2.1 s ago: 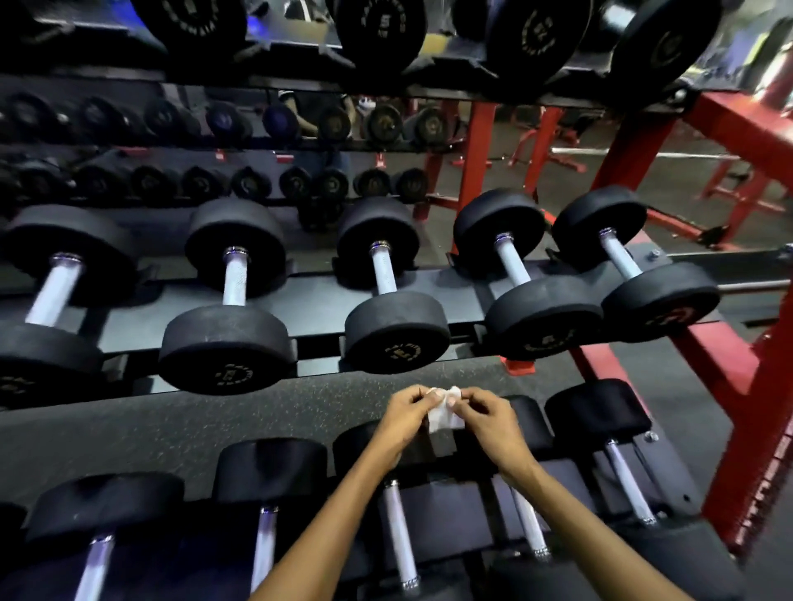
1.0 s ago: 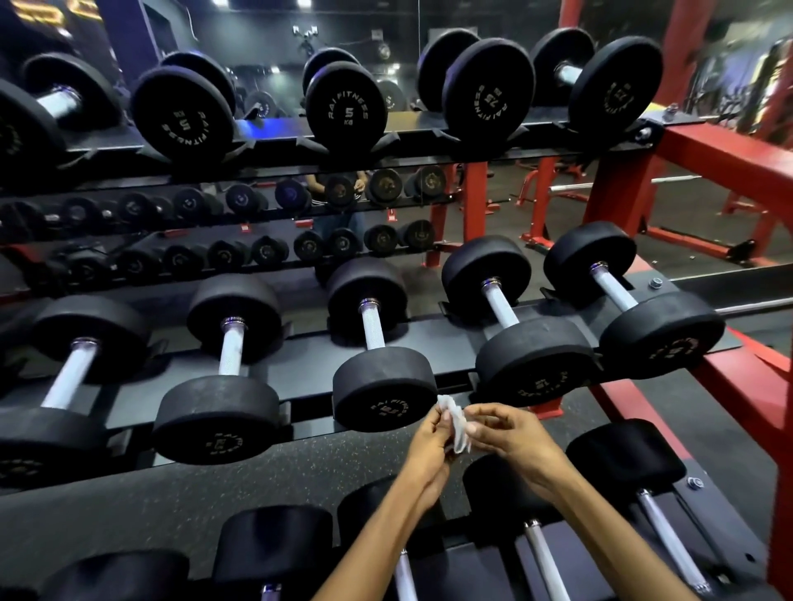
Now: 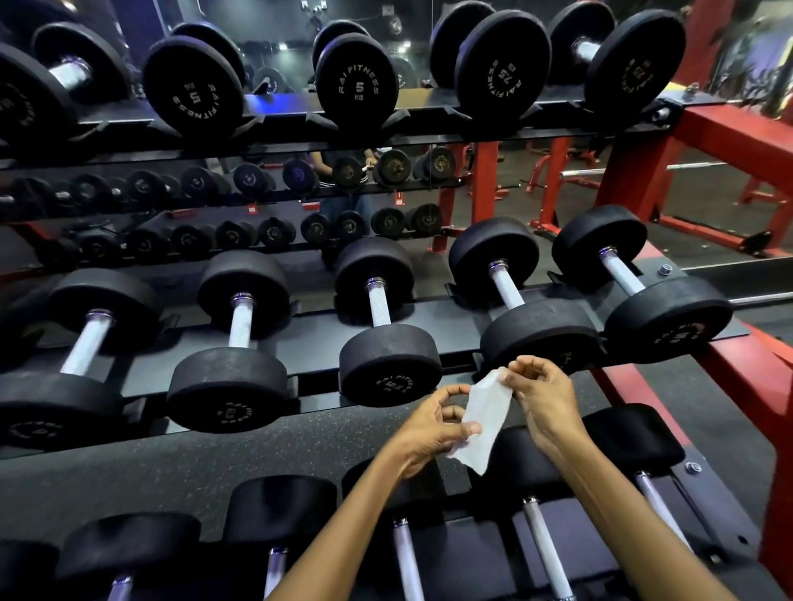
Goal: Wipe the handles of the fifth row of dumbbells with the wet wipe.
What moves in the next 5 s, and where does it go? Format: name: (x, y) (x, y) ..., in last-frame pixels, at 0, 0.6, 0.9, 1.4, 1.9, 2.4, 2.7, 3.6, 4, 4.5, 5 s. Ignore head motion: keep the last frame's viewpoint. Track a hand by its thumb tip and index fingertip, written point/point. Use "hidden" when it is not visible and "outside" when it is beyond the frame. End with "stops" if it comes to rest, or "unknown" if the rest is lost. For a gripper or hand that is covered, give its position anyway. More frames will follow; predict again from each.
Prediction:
left hand: (478, 430)/(472, 393) (461, 401)/(459, 381) (468, 406)/(450, 386) (463, 405)/(454, 386) (468, 414)/(476, 412) (457, 426)/(460, 428) (454, 437)/(467, 389) (467, 445)/(472, 410) (465, 426)/(464, 393) (449, 409)/(457, 411) (476, 426)/(474, 395)
right hand: (503, 371)/(518, 360) (482, 396)/(481, 393) (469, 412)/(476, 410) (480, 400)/(479, 409) (510, 417)/(502, 408) (505, 431)/(485, 407) (525, 446)/(490, 394) (506, 417)/(493, 406) (510, 421)/(504, 403) (508, 405)/(515, 409) (509, 396)/(512, 384)

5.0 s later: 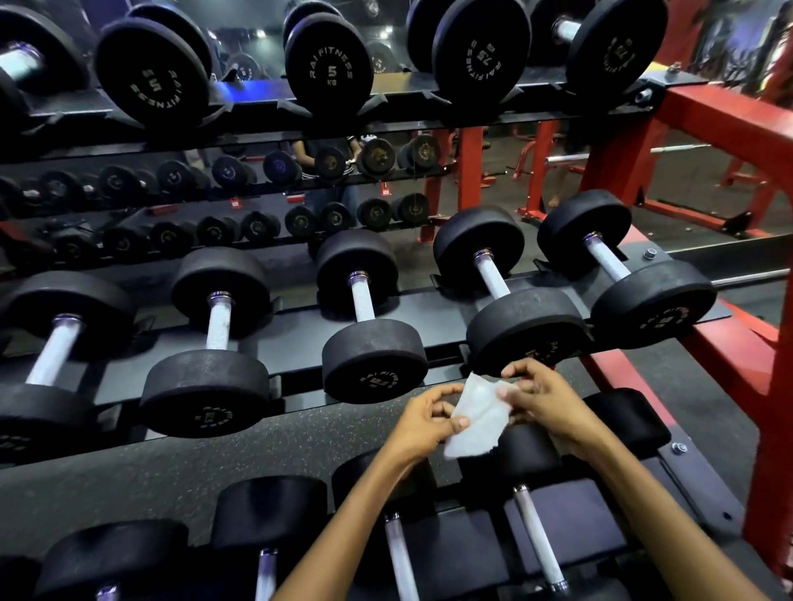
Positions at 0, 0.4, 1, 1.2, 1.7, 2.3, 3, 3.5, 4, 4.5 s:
white wet wipe: (480, 416) (471, 422) (474, 425) (481, 433) (479, 424) (476, 428) (550, 531) (563, 568) (559, 573) (545, 572)
left hand: (463, 420)/(460, 388) (452, 421)/(458, 402) (454, 420)/(464, 407) (464, 423)/(470, 396) (461, 438)/(471, 423) (462, 424)/(464, 422) (421, 474)/(407, 454) (419, 478)/(419, 459) stops
right hand: (495, 389)/(498, 376) (484, 414)/(480, 399) (491, 415)/(485, 413) (484, 411)/(485, 405) (485, 423)/(481, 419) (464, 444)/(471, 434) (563, 537)/(551, 527) (566, 570)/(558, 579) (561, 572)/(558, 581) (544, 593)/(549, 585)

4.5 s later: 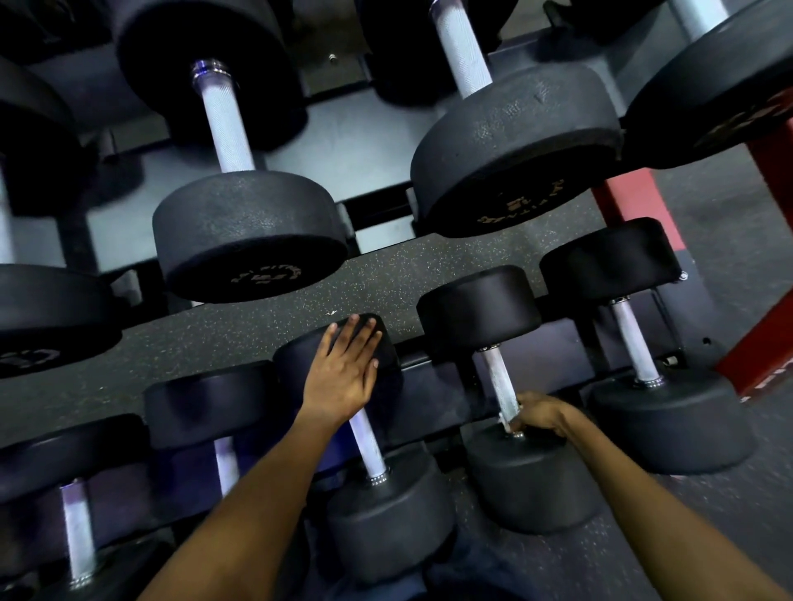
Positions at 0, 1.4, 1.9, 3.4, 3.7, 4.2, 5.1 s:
white wet wipe: (507, 420) (545, 404) (527, 414) (523, 411) (514, 380) (521, 424) (497, 381)
left hand: (371, 357)/(371, 331) (367, 360)/(360, 332) (367, 358)/(353, 332) (373, 359)/(341, 326) stops
right hand: (503, 442)/(510, 428) (559, 408)/(542, 411) (529, 418)/(511, 423) (526, 425)/(529, 425) (518, 401)/(526, 406) (528, 422)/(524, 426) (523, 377)/(499, 380)

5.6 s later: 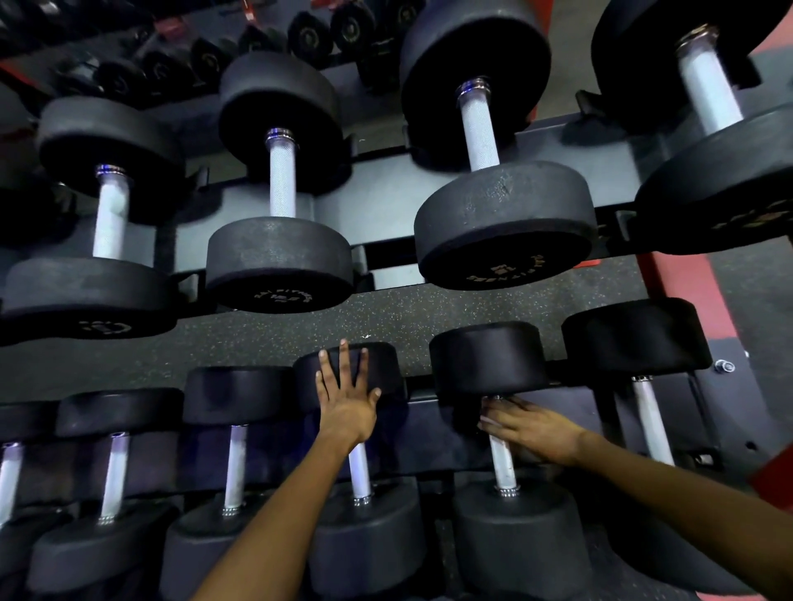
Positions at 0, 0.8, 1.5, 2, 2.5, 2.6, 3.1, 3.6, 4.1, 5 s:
white wet wipe: hidden hidden (538, 443) (492, 408) (487, 406) (486, 405) hidden hidden hidden (505, 408)
right hand: (521, 442)/(488, 432) (481, 424)/(479, 419) (547, 438)/(535, 430) (481, 414)/(482, 403) (457, 421)/(475, 403) (472, 409)/(477, 399) (478, 429)/(464, 424) (495, 425)/(497, 429) (516, 416)/(512, 414) (507, 407)/(498, 408)

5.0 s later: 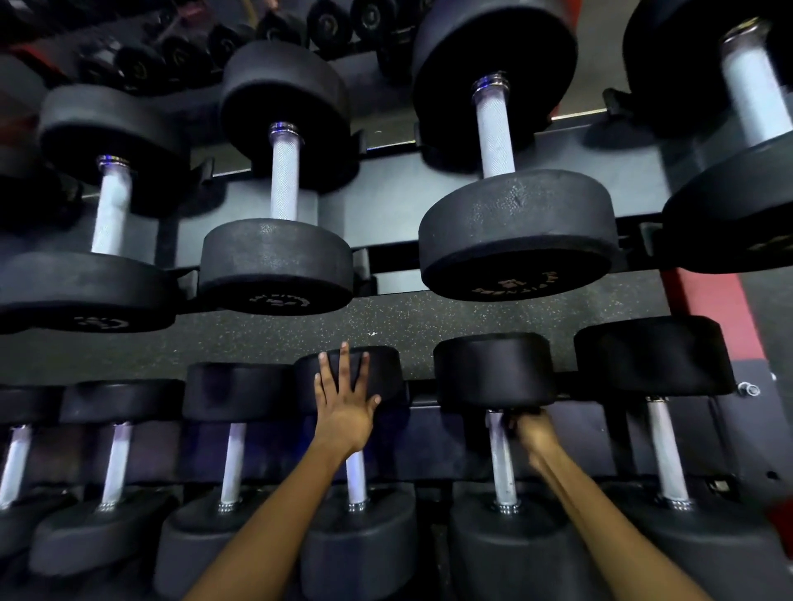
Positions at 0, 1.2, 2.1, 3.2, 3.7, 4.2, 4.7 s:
white wet wipe: (509, 421) (498, 423) (524, 426) (695, 485) hidden hidden hidden
left hand: (376, 392)/(358, 353) (375, 392)/(360, 351) (436, 403)/(407, 366) (531, 370)/(509, 327) (532, 371)/(509, 329) stops
right hand: (511, 420)/(502, 421) (495, 413)/(490, 407) (533, 432)/(527, 421) (701, 485)/(705, 494) (694, 482)/(695, 491) (649, 497)/(638, 488) (676, 486)/(674, 493)

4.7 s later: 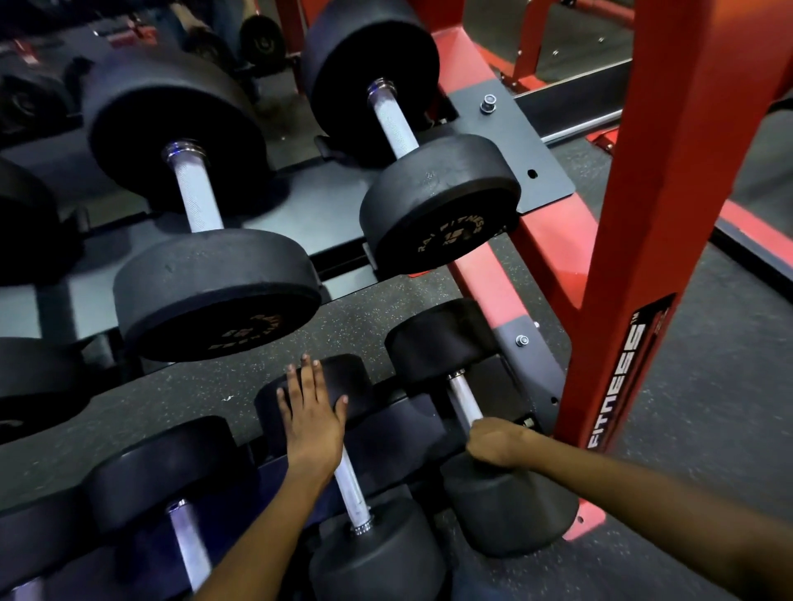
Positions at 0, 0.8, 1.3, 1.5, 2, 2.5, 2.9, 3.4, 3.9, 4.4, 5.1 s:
white wet wipe: hidden (495, 431) (475, 380) (495, 432) (477, 395) (469, 383) (465, 392) (481, 432) hidden hidden hidden
right hand: (481, 444)/(486, 450) (498, 455)/(493, 444) (481, 382)/(479, 385) (495, 431)/(500, 438) (486, 389)/(480, 396) (477, 389)/(477, 388) (466, 397)/(466, 392) (483, 433)/(478, 430) (494, 447)/(484, 447) (479, 421)/(483, 431) (457, 425)/(455, 422)

